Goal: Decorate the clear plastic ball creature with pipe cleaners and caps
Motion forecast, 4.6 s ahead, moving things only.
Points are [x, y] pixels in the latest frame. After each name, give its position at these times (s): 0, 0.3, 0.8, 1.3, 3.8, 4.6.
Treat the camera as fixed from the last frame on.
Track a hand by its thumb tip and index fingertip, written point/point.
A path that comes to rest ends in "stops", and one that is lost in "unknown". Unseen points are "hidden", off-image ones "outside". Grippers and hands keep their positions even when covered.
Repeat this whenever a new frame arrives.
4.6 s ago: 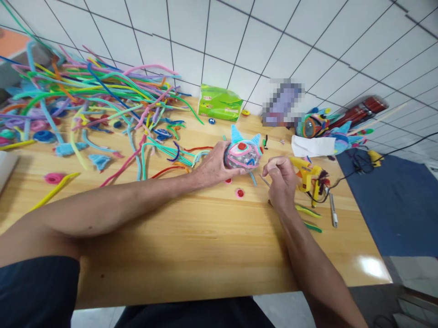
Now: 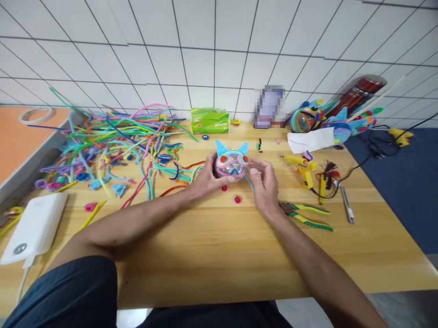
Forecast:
left hand: [234, 179]/[222, 152] [234, 182]/[223, 151] [229, 175]/[219, 150] [227, 172]/[216, 149] [236, 180]/[223, 151] [237, 177]/[226, 156]
right hand: [252, 169]/[253, 163] [267, 168]/[263, 177] [264, 166]/[265, 175] [264, 166]/[261, 163] [252, 170]/[257, 164] [239, 175]/[249, 166]

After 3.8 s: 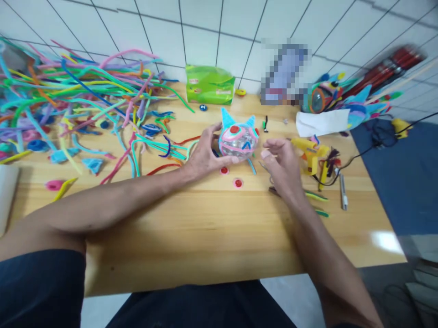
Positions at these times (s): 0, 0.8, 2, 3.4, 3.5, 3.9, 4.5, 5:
clear plastic ball creature with blue ears: [238, 141] [239, 142] [239, 144] [237, 139] [237, 138] [230, 127] [225, 122] [217, 111]
green and yellow pliers: [312, 201] [312, 201] [312, 201] [312, 201] [312, 201] [312, 201] [312, 201] [296, 198]
left hand: [240, 162]/[226, 126] [242, 158]/[229, 133] [242, 159]/[230, 135] [241, 158]/[227, 128] [240, 159]/[228, 127] [238, 148]/[223, 119] [231, 140]/[220, 118] unknown
right hand: [260, 151]/[266, 145] [244, 156]/[257, 146] [244, 157]/[256, 148] [248, 154]/[254, 142] [248, 155]/[254, 141] [255, 154]/[258, 139] [309, 192]/[300, 183] [307, 196]/[303, 194]

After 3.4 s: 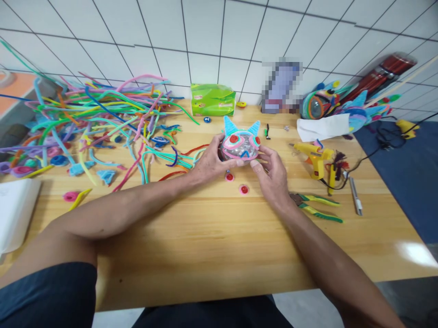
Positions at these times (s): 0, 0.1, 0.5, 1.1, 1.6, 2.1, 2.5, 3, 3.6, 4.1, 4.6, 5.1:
clear plastic ball creature with blue ears: [240, 146] [240, 146] [233, 135] [227, 131] [220, 122] [212, 111] [225, 127] [230, 132] [235, 144] [237, 151] stops
green and yellow pliers: [313, 205] [313, 205] [313, 205] [313, 205] [308, 208] [228, 154] [225, 162] [229, 160] [239, 164] stops
left hand: [245, 164]/[230, 137] [244, 165]/[231, 135] [241, 154]/[226, 129] [234, 147]/[222, 127] unknown
right hand: [251, 160]/[256, 148] [251, 161]/[256, 147] [258, 159]/[260, 145] [317, 196]/[307, 187] [316, 201]/[311, 199] [239, 149]/[241, 149] [234, 147]/[238, 148] [242, 153]/[242, 153] [245, 170]/[245, 141] [239, 171]/[245, 147] stops

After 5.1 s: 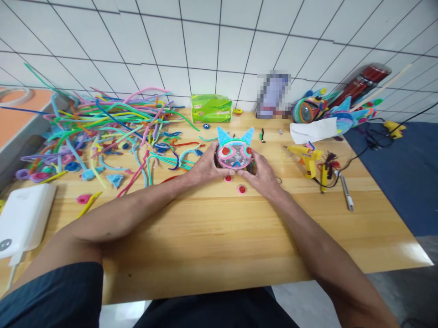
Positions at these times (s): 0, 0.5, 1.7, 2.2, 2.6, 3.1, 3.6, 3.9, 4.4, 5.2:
dark blue pipe cleaner loop: [194, 159] [194, 159] [194, 159] [196, 138] [238, 188] [246, 188] [248, 186] [250, 192] [245, 155] [221, 120]
yellow hot glue gun: [309, 158] [309, 158] [309, 158] [309, 158] [309, 158] [309, 158] [309, 158] [309, 158] [307, 156] [302, 134]
left hand: [236, 173]/[227, 145] [237, 173]/[229, 143] [188, 147]/[193, 147] [196, 140]/[196, 145] [246, 192]/[242, 197] [231, 190]/[227, 185] [254, 186]/[250, 188] [257, 192]/[249, 194] [254, 154]/[242, 162] [231, 126]/[228, 135]
right hand: [238, 171]/[243, 148] [238, 170]/[243, 149] [272, 210]/[262, 208] [267, 206]/[260, 207] [249, 194]/[245, 188] [250, 191]/[249, 197] [251, 196]/[251, 194] [249, 200]/[250, 199] [299, 163]/[308, 161] [285, 150]/[280, 146]

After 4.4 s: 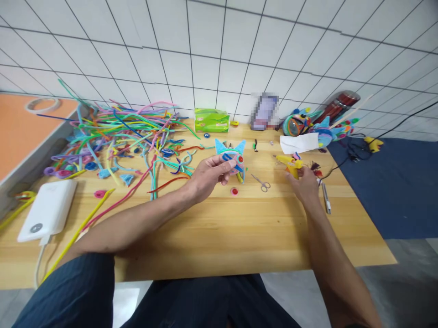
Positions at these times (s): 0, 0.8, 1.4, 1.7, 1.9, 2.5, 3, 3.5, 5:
dark blue pipe cleaner loop: [231, 162] [221, 140] [219, 141] [219, 141] [219, 141] [219, 140] [218, 140] [219, 140] [232, 134]
yellow hot glue gun: [292, 165] [280, 148] [275, 151] [275, 151] [274, 151] [274, 150] [273, 150] [274, 150] [283, 172]
left hand: [241, 162]/[234, 167] [227, 139]/[224, 145] [230, 137]/[228, 146] [230, 137]/[229, 147] [230, 137]/[228, 147] [230, 138]/[228, 147] [230, 138]/[228, 147] [227, 140]/[228, 147] [231, 137]/[228, 139]
right hand: [286, 171]/[294, 169] [267, 159]/[265, 156] [263, 160]/[261, 161] [263, 160]/[261, 161] [262, 160]/[262, 161] [263, 159]/[263, 162] [262, 159]/[263, 163] [262, 159]/[262, 163] [272, 178]/[271, 180]

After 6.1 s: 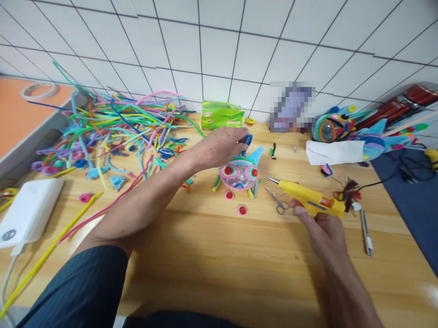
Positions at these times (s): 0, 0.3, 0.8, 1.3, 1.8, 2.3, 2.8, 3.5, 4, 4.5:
yellow hot glue gun: [310, 200] [310, 199] [309, 200] [310, 199] [322, 186] [317, 180] [319, 184] stops
left hand: [243, 148]/[241, 150] [244, 149]/[240, 151] [243, 147]/[239, 151] [243, 151]/[237, 155] [243, 152]/[234, 156] [243, 152]/[234, 156] [246, 152]/[237, 155] [241, 152]/[237, 157] [240, 153]/[236, 157] [236, 153]/[240, 155]
right hand: [292, 204]/[291, 203] [292, 204]/[290, 203] [292, 205]/[290, 204] [293, 204]/[293, 203] [308, 190]/[310, 189] [307, 183]/[312, 185] [333, 188]/[361, 179] [259, 166]/[262, 156] [248, 141]/[247, 144] [250, 150]/[251, 148]

